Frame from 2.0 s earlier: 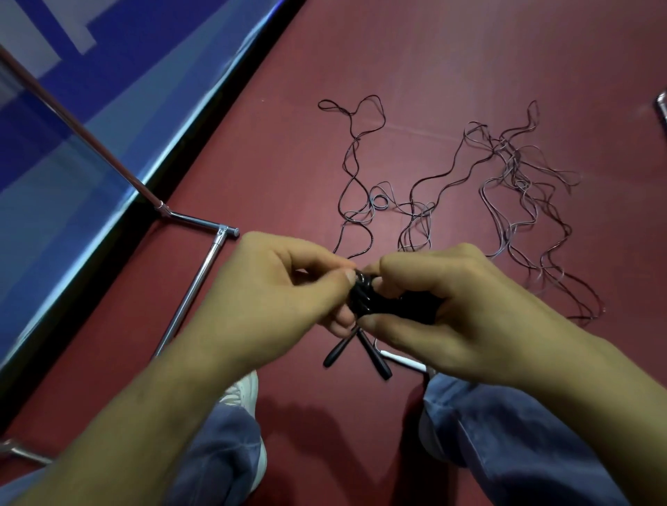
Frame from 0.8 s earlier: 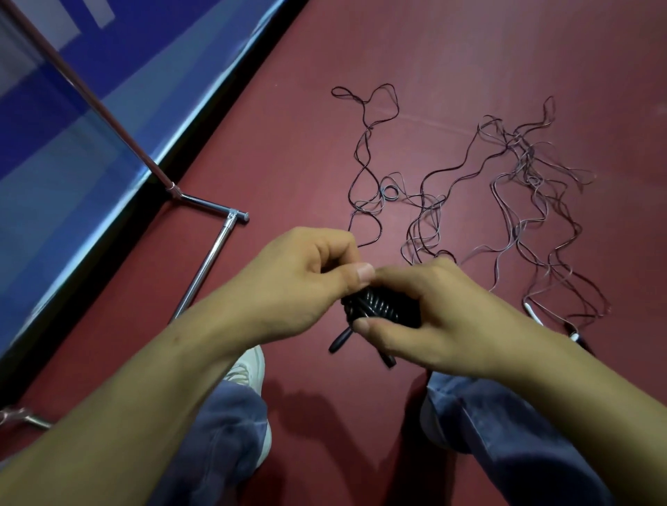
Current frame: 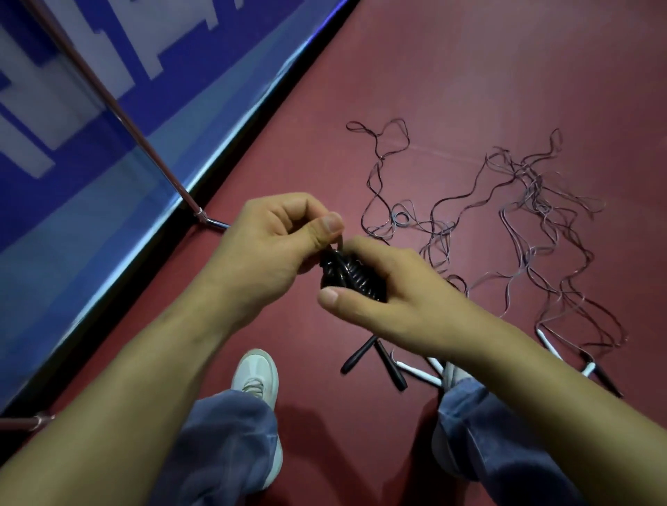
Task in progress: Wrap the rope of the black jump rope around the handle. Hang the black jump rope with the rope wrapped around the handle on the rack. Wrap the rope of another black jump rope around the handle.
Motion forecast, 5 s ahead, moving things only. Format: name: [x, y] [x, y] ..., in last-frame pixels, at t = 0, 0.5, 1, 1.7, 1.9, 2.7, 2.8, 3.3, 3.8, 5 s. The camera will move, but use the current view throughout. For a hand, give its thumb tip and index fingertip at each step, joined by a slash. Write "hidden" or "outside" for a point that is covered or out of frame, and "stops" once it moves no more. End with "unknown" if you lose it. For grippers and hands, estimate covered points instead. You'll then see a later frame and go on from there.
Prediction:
black jump rope: [380, 355] [380, 355] [380, 355] [380, 355] [380, 355] [380, 355] [380, 355] [375, 342] [373, 341] [436, 276]

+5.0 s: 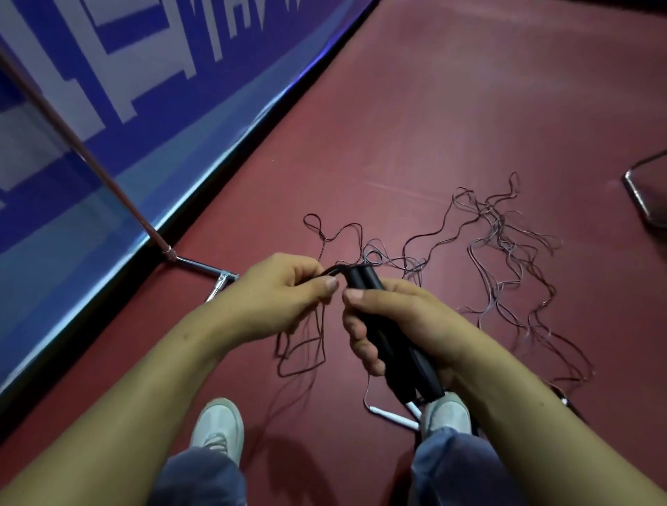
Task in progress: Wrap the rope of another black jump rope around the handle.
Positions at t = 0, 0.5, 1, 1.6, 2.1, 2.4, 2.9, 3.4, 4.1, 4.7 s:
black jump rope: [391, 336] [424, 286] [417, 283] [398, 274] [355, 317] [347, 320] [353, 332] [358, 358] [373, 352] [341, 376]
left hand: [337, 279]/[326, 300] [362, 299]/[351, 323] [445, 304]/[410, 307] [366, 253]/[361, 287] [352, 283]/[319, 313] [357, 278]/[323, 315] [317, 320]/[310, 349] [323, 345]/[319, 355] [337, 335]/[316, 347] [330, 341]/[314, 352]
right hand: [343, 302]/[354, 318] [398, 242]/[392, 250] [416, 243]/[399, 244] [407, 247]/[395, 245] [368, 342]/[351, 278] [344, 334]/[341, 296] [364, 345]/[371, 328] [366, 369]/[374, 348] [375, 369]/[390, 358] [345, 381]/[360, 369]

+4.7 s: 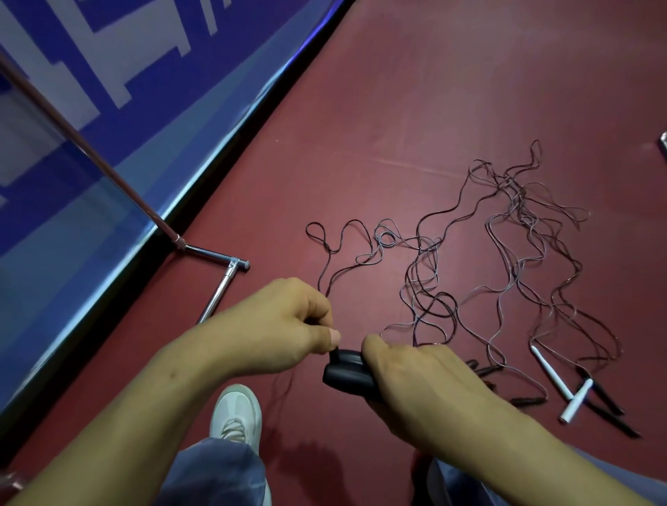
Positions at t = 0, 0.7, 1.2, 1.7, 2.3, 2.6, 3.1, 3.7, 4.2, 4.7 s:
black jump rope: [354, 373] [380, 345] [384, 335] [327, 450] [363, 348] [385, 341] [388, 352] [360, 361] [342, 418] [393, 325]
left hand: [342, 335]/[324, 348] [357, 308]/[344, 348] [371, 369]/[346, 374] [337, 341]/[331, 342] [326, 366]/[352, 283] [345, 362]/[340, 363] [333, 346]/[323, 354] [332, 315]/[297, 347] [341, 342]/[333, 357] [352, 305]/[344, 344]
right hand: [359, 376]/[374, 364] [365, 373]/[382, 356] [405, 342]/[408, 333] [341, 456]/[345, 426] [337, 384]/[359, 378] [357, 388]/[380, 393] [369, 405]/[391, 386] [340, 399]/[379, 385] [321, 461]/[342, 452] [356, 379]/[385, 379]

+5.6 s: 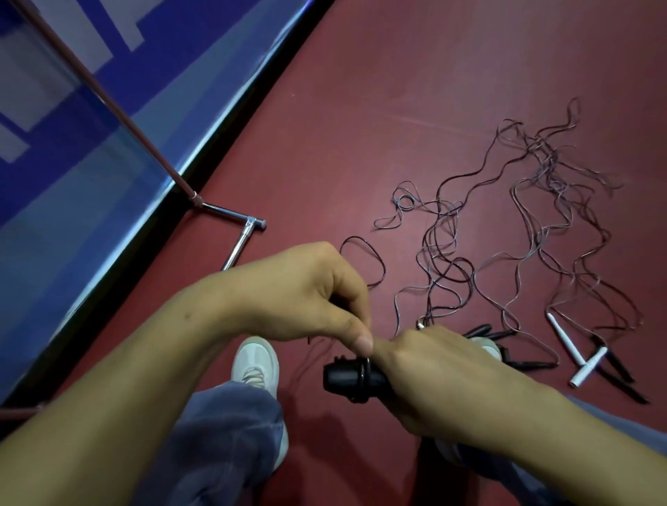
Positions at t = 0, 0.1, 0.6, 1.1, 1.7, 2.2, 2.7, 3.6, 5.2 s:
black jump rope: [363, 380] [365, 378] [374, 385] [435, 270] [404, 323] [406, 317] [409, 310] [419, 261] [367, 336]
left hand: [375, 348]/[369, 340] [381, 340]/[370, 339] [387, 304]/[320, 331] [384, 274]/[387, 308] [397, 313]/[362, 316] unknown
right hand: [371, 371]/[367, 357] [365, 368]/[356, 345] unknown

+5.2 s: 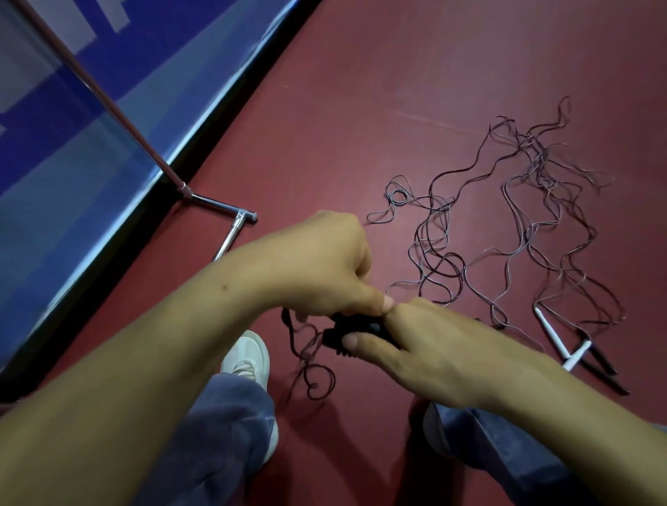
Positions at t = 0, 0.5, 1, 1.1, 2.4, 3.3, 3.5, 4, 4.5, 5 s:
black jump rope: [360, 329] [334, 378] [401, 295] [408, 276] [390, 306] [386, 257] [412, 240] [414, 240] [411, 241] [395, 281]
left hand: [390, 299]/[342, 304] [393, 301]/[381, 301] [389, 286]/[415, 289] [381, 295]/[397, 303] [370, 294]/[368, 290] [370, 283]/[373, 307] [401, 283]/[417, 304] [381, 272]/[396, 286] [397, 286]/[372, 318] [385, 298]/[366, 306]

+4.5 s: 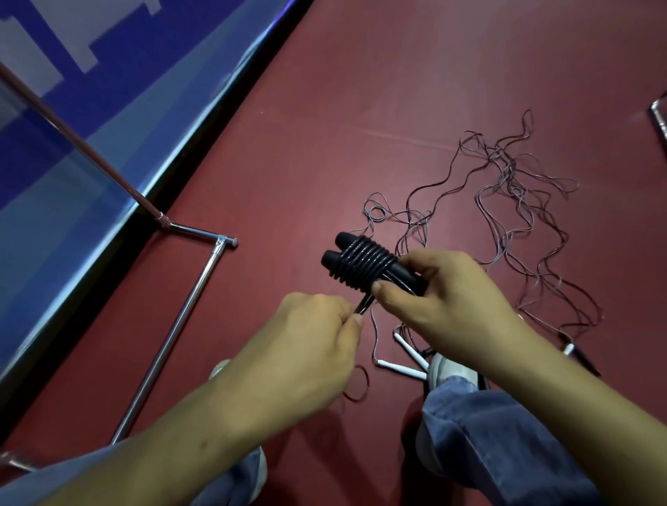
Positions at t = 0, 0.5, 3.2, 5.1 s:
black jump rope: [371, 266] [358, 307] [374, 267] [319, 330]
left hand: [360, 312]/[336, 347] [346, 326]/[328, 336] [367, 296]/[357, 311] unknown
right hand: [373, 284]/[392, 293] [355, 325]/[351, 288] [392, 286]/[405, 308] [313, 382]/[350, 366]

